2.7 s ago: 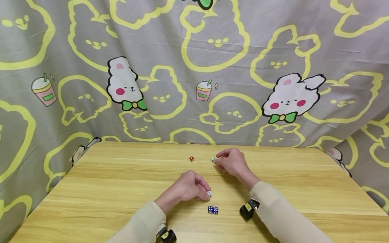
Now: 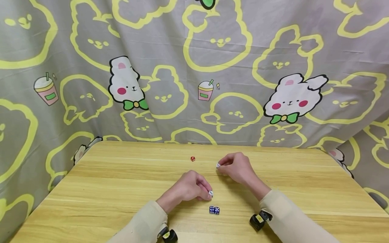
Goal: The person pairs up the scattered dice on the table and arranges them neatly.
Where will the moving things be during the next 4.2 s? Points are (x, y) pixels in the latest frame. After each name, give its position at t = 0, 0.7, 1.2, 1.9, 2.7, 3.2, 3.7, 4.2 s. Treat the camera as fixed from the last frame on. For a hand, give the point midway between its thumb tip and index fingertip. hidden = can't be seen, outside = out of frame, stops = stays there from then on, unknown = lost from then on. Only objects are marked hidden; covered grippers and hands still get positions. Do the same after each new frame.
white die: (218, 166) (218, 184) (217, 192) stops
right hand: (219, 168) (219, 188) (218, 196) stops

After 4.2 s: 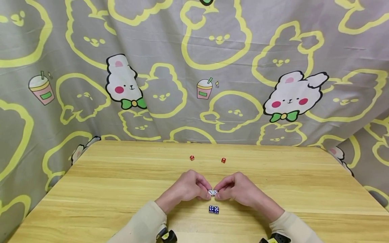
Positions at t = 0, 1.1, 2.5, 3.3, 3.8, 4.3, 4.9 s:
left hand: (211, 197) (208, 186) (195, 161) (192, 157) (193, 159) stops

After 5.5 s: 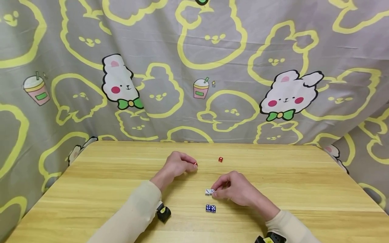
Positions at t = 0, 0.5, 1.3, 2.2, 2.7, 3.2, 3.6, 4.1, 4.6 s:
red die: (196, 165) (204, 172) (208, 179) stops
left hand: (197, 167) (205, 175) (210, 182) stops
right hand: (213, 196) (213, 195) (212, 195) (212, 195) (212, 195) (212, 195) (212, 195) (215, 187) (218, 174)

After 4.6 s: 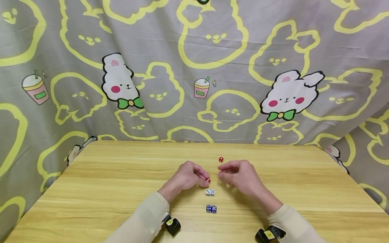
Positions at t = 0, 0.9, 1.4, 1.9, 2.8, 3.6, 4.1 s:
red die: (221, 159) (221, 159) (221, 159) (221, 159) (221, 160) (217, 170) (212, 177)
right hand: (219, 174) (224, 162) (222, 162) (222, 163) (221, 163) (217, 174) (214, 181)

